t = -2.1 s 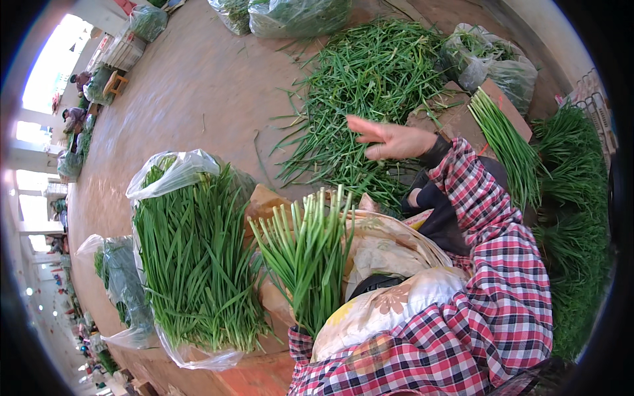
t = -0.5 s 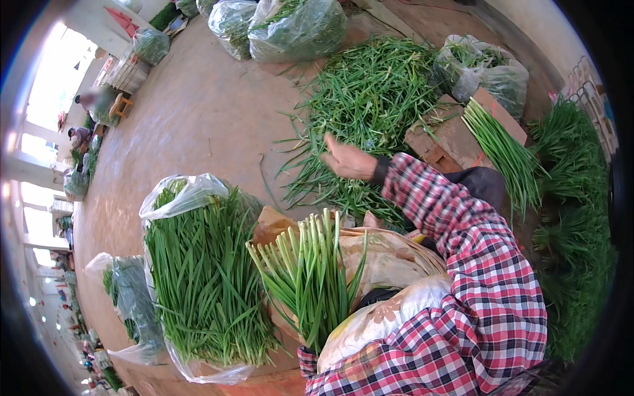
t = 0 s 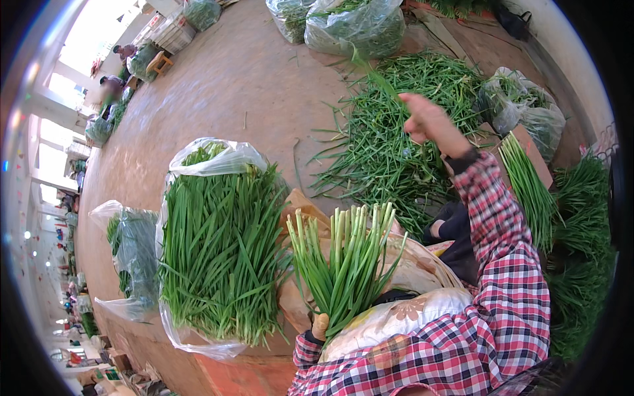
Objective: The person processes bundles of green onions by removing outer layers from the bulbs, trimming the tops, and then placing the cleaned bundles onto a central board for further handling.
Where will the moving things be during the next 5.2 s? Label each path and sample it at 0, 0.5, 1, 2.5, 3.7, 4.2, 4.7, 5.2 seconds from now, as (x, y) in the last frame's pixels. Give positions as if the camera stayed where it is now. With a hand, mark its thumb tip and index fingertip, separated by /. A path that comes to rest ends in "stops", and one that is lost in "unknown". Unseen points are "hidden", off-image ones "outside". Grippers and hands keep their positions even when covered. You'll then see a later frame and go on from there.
bunch of cleaned green onions: (342, 265) (345, 268) (333, 266) (330, 272) (448, 149) (430, 226) (425, 233) (424, 238)
left hand: (327, 310)/(333, 292) (325, 307)/(335, 297) (320, 301)/(326, 284) (299, 316)/(308, 294) (385, 262)/(388, 219) (276, 194)/(272, 175) (393, 220)/(389, 218) (379, 226)/(372, 222)
right hand: (417, 112)/(403, 114) (398, 136)/(402, 143) (386, 209)/(381, 208) (382, 133)/(378, 123) (458, 149)/(420, 156) (440, 246)/(421, 230) (434, 251)/(418, 238) (435, 261)/(415, 240)

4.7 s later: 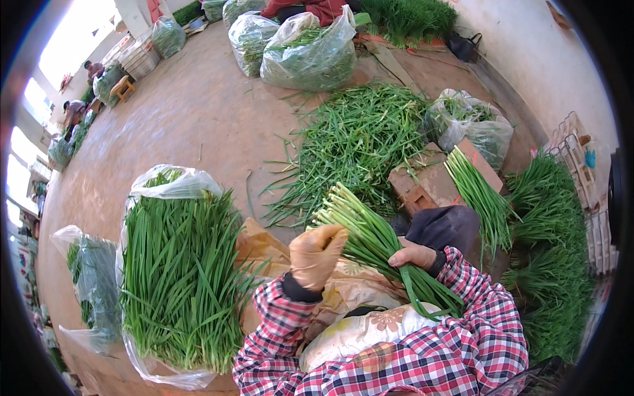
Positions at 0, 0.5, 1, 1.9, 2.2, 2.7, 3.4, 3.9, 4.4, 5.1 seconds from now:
bunch of cleaned green onions: (378, 246) (378, 249) (373, 256) (370, 255) (383, 244) (334, 240) (346, 251) (286, 216) (282, 172) (351, 139)
left hand: (345, 232)/(341, 232) (332, 241)/(326, 237) (334, 249)/(330, 248) (344, 247)/(340, 237) (261, 208)/(262, 216) (287, 226)/(318, 189) (290, 220)/(304, 191) (262, 194)/(260, 168) (218, 166)/(228, 119) (331, 180)/(312, 131)
right hand: (389, 261)/(372, 252) (391, 268)/(369, 253) (383, 273)/(365, 262) (373, 281)/(366, 254) (388, 264)/(376, 249) (345, 281)/(352, 231) (315, 192)/(328, 188) (298, 243)/(295, 194) (303, 189)/(294, 152) (365, 145)/(356, 135)

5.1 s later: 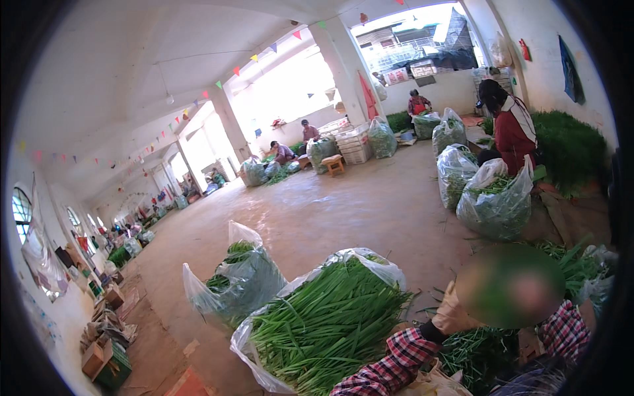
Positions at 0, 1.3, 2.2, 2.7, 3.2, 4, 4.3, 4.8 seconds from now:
left hand: (482, 310)/(485, 271) (440, 341)/(436, 356) (426, 363)/(425, 369) (454, 365)/(451, 369) (427, 385)/(430, 384) outside outside/(323, 394) outside

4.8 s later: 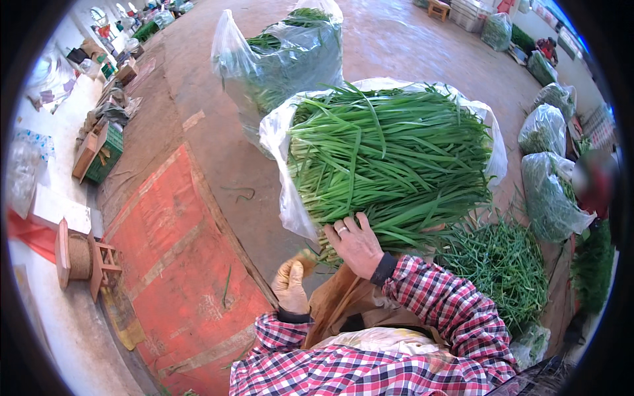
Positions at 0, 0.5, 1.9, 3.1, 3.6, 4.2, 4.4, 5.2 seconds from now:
bunch of leafy green onions: (386, 228) (408, 238) (557, 240) (451, 275) (435, 294) (424, 294) (433, 295) (425, 298)
left hand: (297, 262)/(303, 255) (311, 202)/(317, 191) (399, 206)/(404, 162) (456, 307)/(467, 272) (390, 316)/(401, 300) (396, 304)/(404, 289) (402, 316)/(414, 288) (401, 291)/(404, 287)
right hand: (344, 245)/(332, 225) (375, 254)/(365, 239) unknown

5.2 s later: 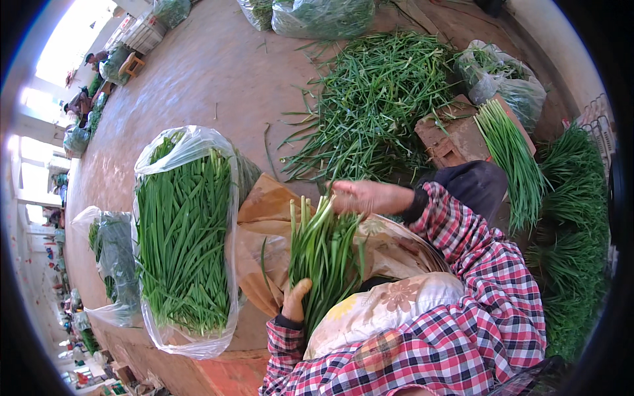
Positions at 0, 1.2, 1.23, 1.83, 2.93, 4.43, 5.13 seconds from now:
bunch of leafy green onions: (324, 259) (306, 265) (306, 265) (313, 270) (322, 265) (331, 257) (336, 230)
left hand: (305, 284)/(311, 269) (285, 293)/(296, 282) (282, 294)/(294, 282) (277, 298)/(285, 283) (291, 306)/(302, 288) (330, 301)/(325, 283) (330, 274)/(287, 229)
right hand: (338, 200)/(331, 190) (318, 260)/(314, 232) (318, 259)/(313, 235) (375, 158)/(376, 140) (337, 244)/(345, 234) (393, 152)/(389, 139) (342, 167)/(313, 183)

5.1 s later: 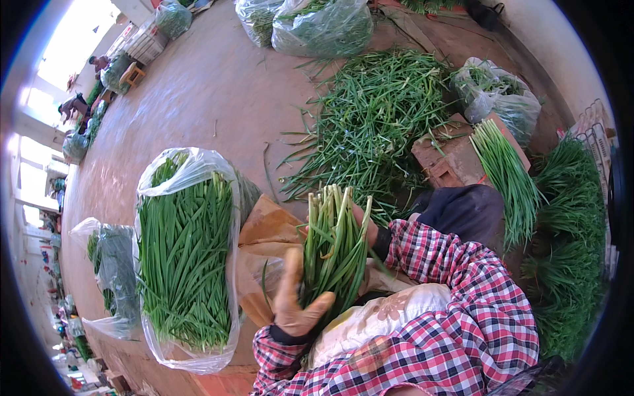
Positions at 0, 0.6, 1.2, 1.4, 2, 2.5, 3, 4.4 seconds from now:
bunch of leafy green onions: (335, 252) (325, 265) (319, 278) (315, 279) (319, 280) (322, 278) (316, 278) (327, 276)
left hand: (330, 295)/(289, 253) (301, 284)/(311, 280) (299, 300)/(306, 288) (286, 312)/(304, 288) (282, 324)/(296, 294) (290, 325)/(302, 297) (289, 328)/(300, 301) (297, 323)/(303, 298)
right hand: (341, 191)/(313, 206) (343, 191)/(331, 194) (325, 278)/(321, 235) (327, 278)/(321, 251) (331, 264)/(337, 260) (395, 124)/(396, 132) (352, 250)/(353, 247) (391, 229)/(389, 227)

